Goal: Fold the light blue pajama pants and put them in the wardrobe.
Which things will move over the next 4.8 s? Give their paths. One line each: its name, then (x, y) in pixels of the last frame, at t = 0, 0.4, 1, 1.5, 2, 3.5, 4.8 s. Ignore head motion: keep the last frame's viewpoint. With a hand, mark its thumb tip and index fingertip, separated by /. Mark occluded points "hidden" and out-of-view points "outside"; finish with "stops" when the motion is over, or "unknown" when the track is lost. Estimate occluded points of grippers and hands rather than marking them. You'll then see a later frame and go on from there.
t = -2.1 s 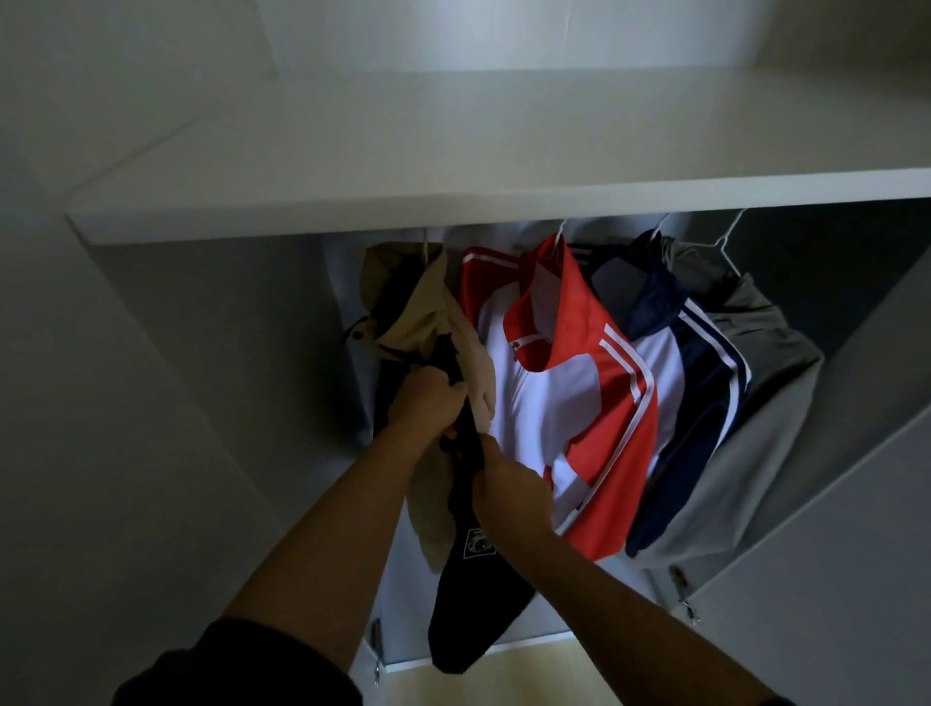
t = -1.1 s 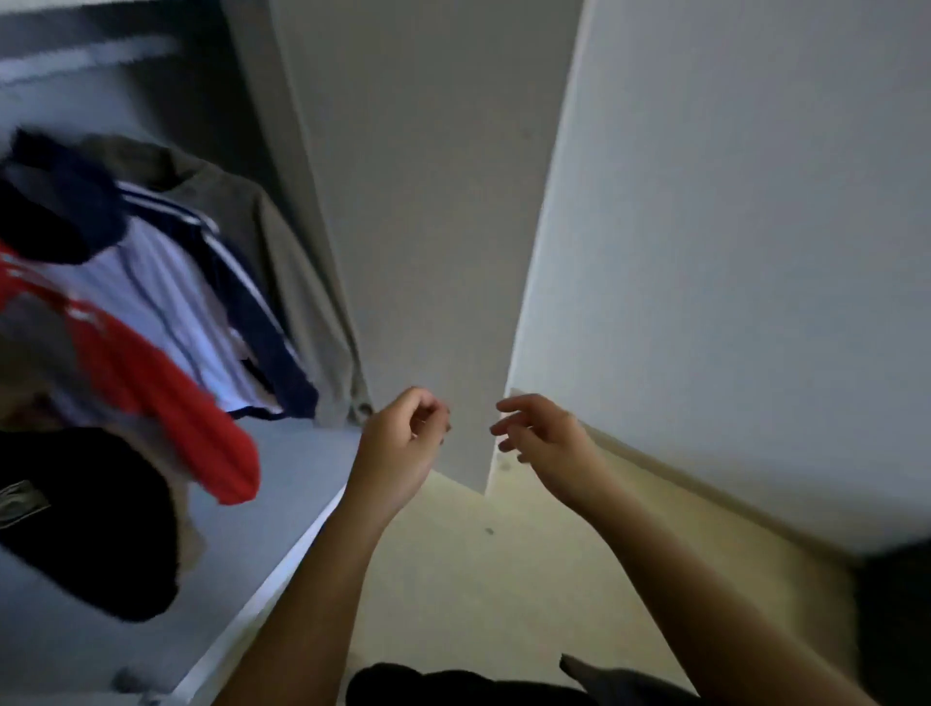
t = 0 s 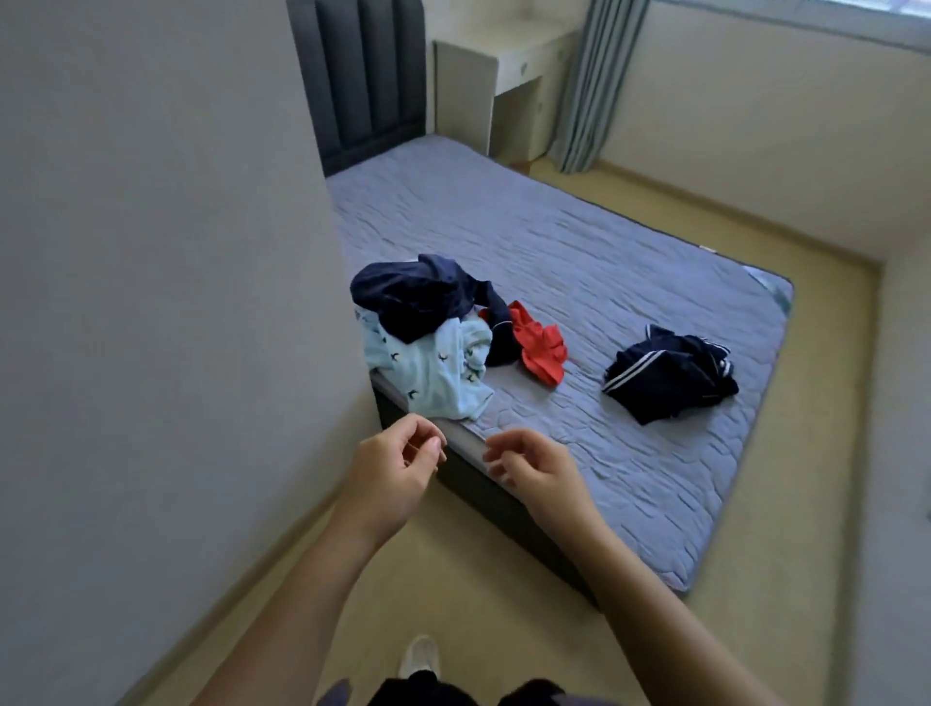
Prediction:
light blue pajama pants: (371, 338) (371, 338) (371, 338) (371, 338) (371, 338) (407, 322) (564, 191)
light blue pajama top: (441, 370) (441, 370) (441, 370) (441, 370) (434, 355) (512, 283) (512, 283)
navy velvet pajama garment: (422, 296) (422, 296) (422, 296) (483, 209) (518, 182) stops
left hand: (433, 441)/(443, 451) (478, 332)/(483, 332) (449, 299)/(426, 269) (497, 223)/(491, 210) (430, 316)/(423, 316) (424, 343)/(418, 321) (556, 180)/(580, 160)
right hand: (508, 457)/(485, 450) (551, 359)/(536, 350) (488, 333)/(496, 329) (483, 299)/(495, 290) (452, 330)/(470, 325) (442, 338)/(449, 333) (603, 164)/(593, 159)

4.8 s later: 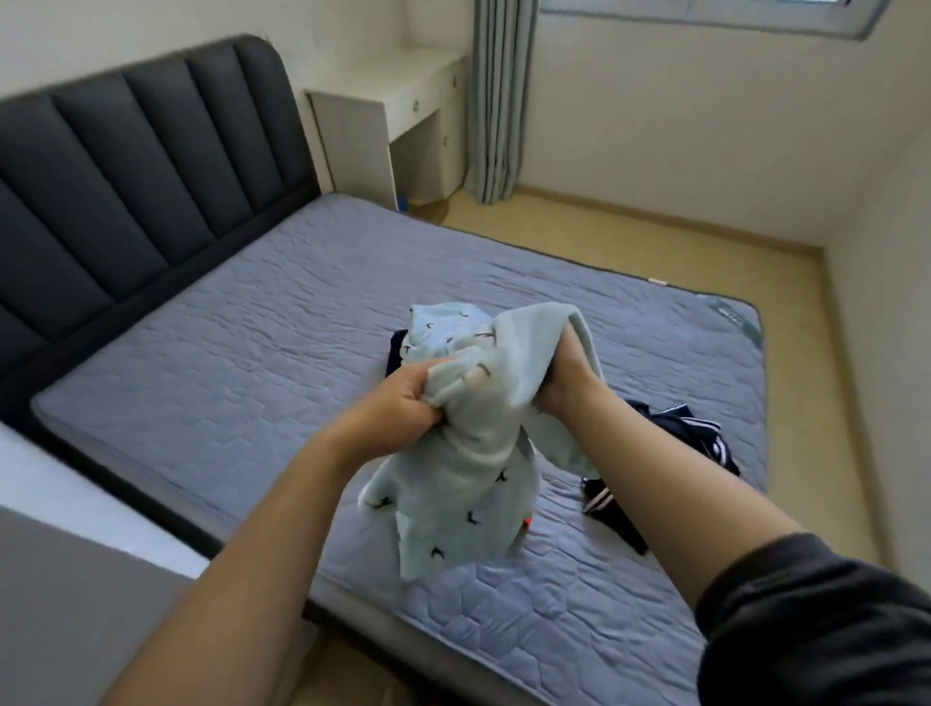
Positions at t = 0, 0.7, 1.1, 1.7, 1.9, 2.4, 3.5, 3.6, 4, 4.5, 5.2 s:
light blue pajama pants: (473, 437) (869, 652) (724, 558) (700, 495) (686, 522) (632, 564) (542, 493) (522, 490) (517, 435) (495, 400) outside
navy track garment with white stripes: (676, 451) (676, 451) (676, 451) (676, 451) (676, 451) (676, 451) (470, 425) (467, 428) (446, 465) stops
left hand: (455, 409)/(489, 375) (631, 425)/(656, 394) (559, 485)/(601, 478) (610, 472)/(611, 469) (617, 531)/(621, 526) (650, 487)/(623, 443) (418, 419)/(407, 411) (413, 430)/(401, 420) (500, 448)/(507, 416) (600, 324)/(574, 333) (543, 321)/(561, 316)
right hand: (530, 325)/(511, 328) (761, 434)/(708, 456) (682, 372)/(651, 376) (707, 438)/(698, 452) (708, 530)/(705, 531) (655, 554)/(660, 527) (552, 465)/(545, 465) (525, 461)/(519, 463) (547, 427)/(533, 423) (683, 387)/(650, 337) outside

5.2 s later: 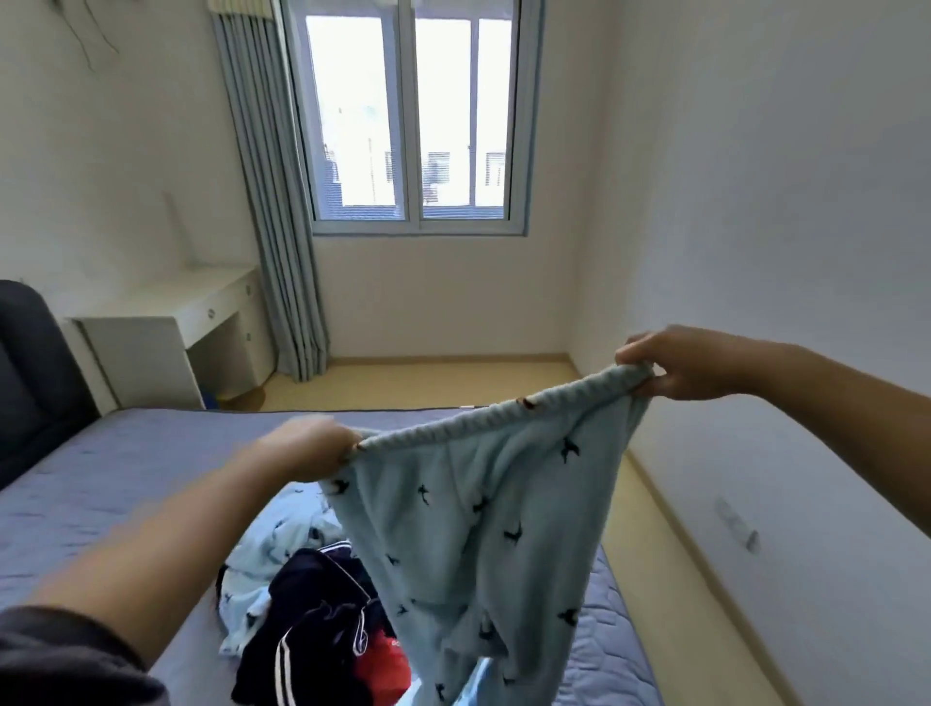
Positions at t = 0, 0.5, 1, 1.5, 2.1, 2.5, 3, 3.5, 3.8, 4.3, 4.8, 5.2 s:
light blue pajama pants: (487, 531) (505, 571) (513, 689) outside outside (484, 599) (467, 338) (456, 352) (476, 395) (487, 416) (494, 446) (482, 453)
left hand: (347, 451)/(361, 445) (387, 438)/(368, 407) (321, 615)/(324, 624) (325, 668)/(328, 665) outside (307, 469)/(283, 476) (271, 113)/(248, 78) (278, 232)/(295, 236) (302, 138)/(297, 143) (416, 227)/(412, 233) (436, 275)/(426, 282) (480, 284)/(463, 287)
right hand: (634, 388)/(634, 382) (648, 469)/(647, 478) (614, 595)/(659, 633) (664, 647)/(627, 613) (641, 680)/(634, 675) (630, 436)/(653, 449) (638, 105)/(637, 72) (637, 223)/(624, 216) (638, 158)/(616, 132) (542, 225)/(537, 227) (534, 265)/(532, 266) (484, 289)/(486, 290)

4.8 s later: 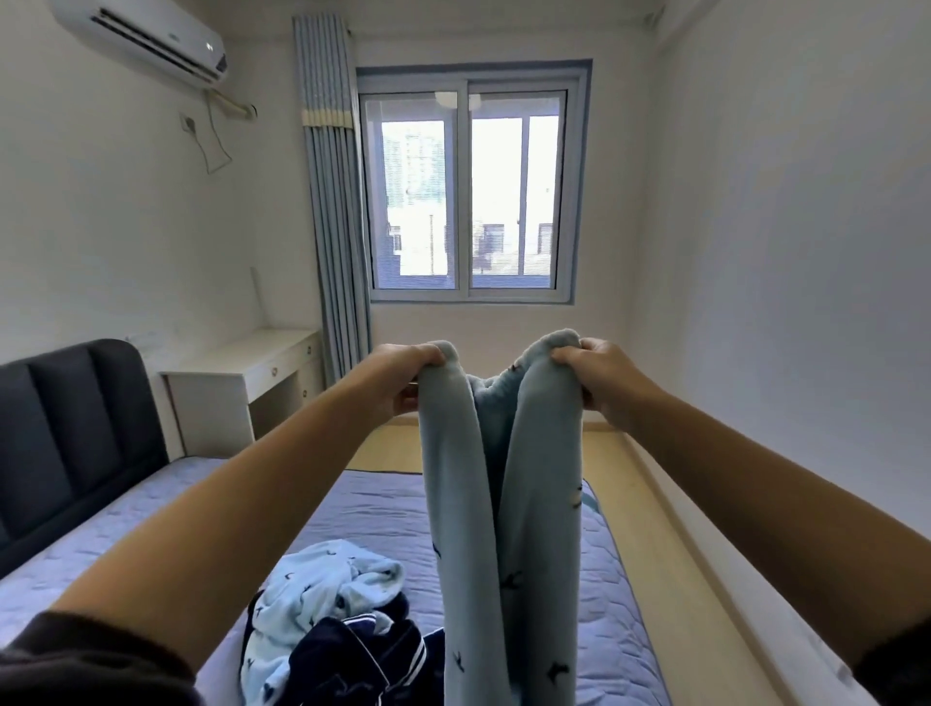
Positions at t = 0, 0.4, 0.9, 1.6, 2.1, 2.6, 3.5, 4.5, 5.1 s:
light blue pajama pants: (502, 531) (487, 539) (482, 531) (520, 501) (536, 509) (536, 554) (545, 604) (485, 595) (482, 431)
left hand: (452, 359)/(444, 365) (492, 369)/(476, 371) (490, 379)/(481, 365) (464, 438)/(451, 385) (471, 431)/(472, 398) (471, 534)/(467, 518) (453, 539)/(458, 529) (333, 471)/(341, 469) (405, 238)/(401, 230)
right hand: (547, 351)/(547, 350) (496, 374)/(499, 374) (493, 409)/(491, 375) (551, 368)/(541, 339) (581, 375)/(570, 351) (573, 438)/(560, 405) (624, 491)/(594, 435) (626, 494)/(599, 492) (577, 262)/(582, 256)

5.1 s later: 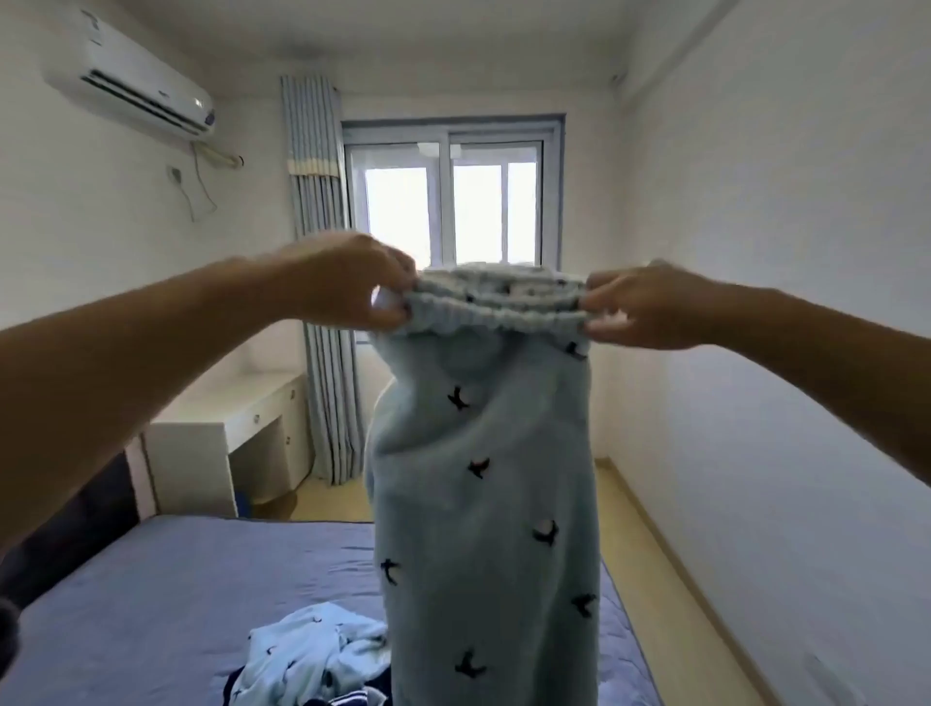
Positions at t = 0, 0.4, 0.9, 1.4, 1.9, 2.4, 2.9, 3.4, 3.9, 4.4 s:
light blue pajama pants: (487, 502) (498, 483) (519, 489) (524, 510) (539, 520) (528, 510) (545, 458) (563, 337) (574, 479) outside
left hand: (402, 305)/(398, 295) (392, 308)/(384, 303) (429, 277)/(383, 292) (423, 292)/(388, 319) (445, 345)/(448, 295) (462, 352)/(435, 341) (486, 325)/(474, 352) (507, 165)/(500, 153) (539, 427)/(540, 412) outside
right hand: (577, 325)/(580, 316) (600, 317)/(619, 303) (583, 281)/(625, 300) (605, 273)/(644, 319) (620, 323)/(629, 335) (606, 328)/(606, 330) (617, 312)/(619, 335) (636, 161)/(634, 157) (658, 434)/(674, 443) outside

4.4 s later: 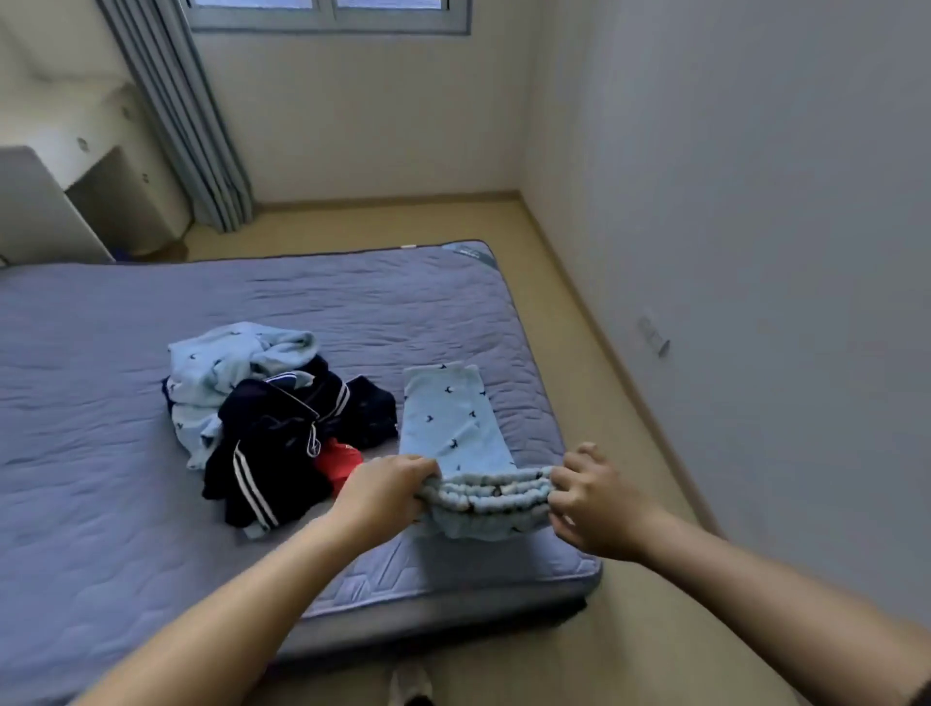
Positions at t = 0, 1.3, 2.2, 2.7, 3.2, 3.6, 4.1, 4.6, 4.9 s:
light blue pajama pants: (463, 459) (468, 505) (466, 548) (465, 552) (463, 523) (464, 497) (471, 499) (467, 493) (467, 491)
left hand: (426, 493)/(440, 471) (432, 606)/(449, 589) (437, 681)/(438, 675) (438, 642)/(439, 640) (440, 574)/(444, 578) (439, 532)/(442, 543) (453, 516)/(455, 525) (451, 519)/(449, 535) (452, 516)/(449, 532)
right hand: (557, 510)/(575, 511) (504, 610)/(515, 605) (501, 634)/(498, 640) (515, 571)/(522, 574) (503, 523)/(504, 529) (501, 494)/(502, 498) (503, 455)/(502, 459) (476, 399)/(480, 403) (479, 408)/(482, 409)

